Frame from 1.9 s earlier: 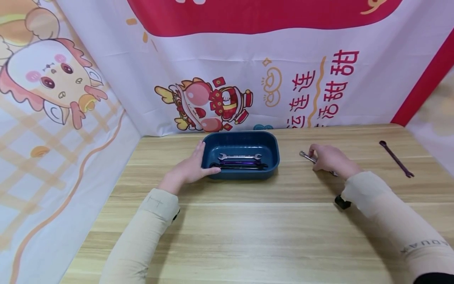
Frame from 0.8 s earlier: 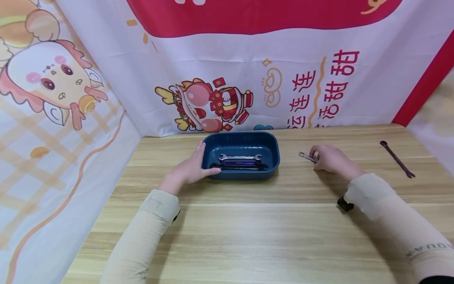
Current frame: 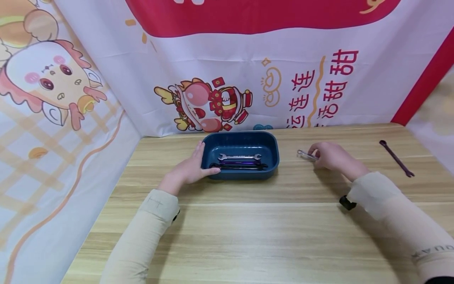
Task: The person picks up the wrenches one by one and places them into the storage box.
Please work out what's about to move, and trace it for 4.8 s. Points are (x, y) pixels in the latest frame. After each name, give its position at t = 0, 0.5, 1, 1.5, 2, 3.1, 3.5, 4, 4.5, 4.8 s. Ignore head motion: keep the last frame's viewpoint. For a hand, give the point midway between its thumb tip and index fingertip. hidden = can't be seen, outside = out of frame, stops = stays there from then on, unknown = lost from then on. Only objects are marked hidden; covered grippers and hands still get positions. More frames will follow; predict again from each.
small silver combination wrench: (316, 159) (314, 156) (311, 152) (306, 150) (297, 144) (265, 144) (260, 144) (252, 145) (248, 146) (248, 148)
right hand: (308, 160) (307, 159) (305, 154) (300, 151) (290, 147) (260, 145) (254, 146) (245, 147) (242, 148) (241, 150)

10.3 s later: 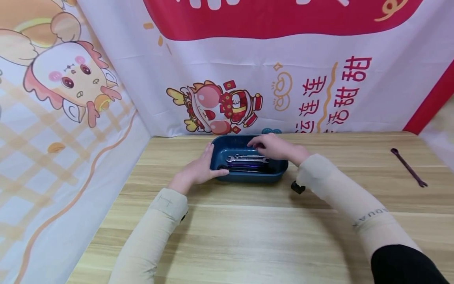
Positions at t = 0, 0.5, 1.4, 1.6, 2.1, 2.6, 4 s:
right hand: (248, 148) (255, 146) (278, 142) (284, 141) (306, 140) (325, 140) (372, 147)

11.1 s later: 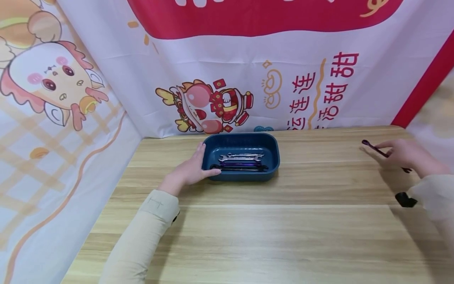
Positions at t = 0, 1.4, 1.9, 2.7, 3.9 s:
dark purple combination wrench: (387, 156) (367, 152) (361, 151) (349, 146) (326, 143)
right hand: (373, 154) (358, 152) (351, 151) (339, 145) (316, 143)

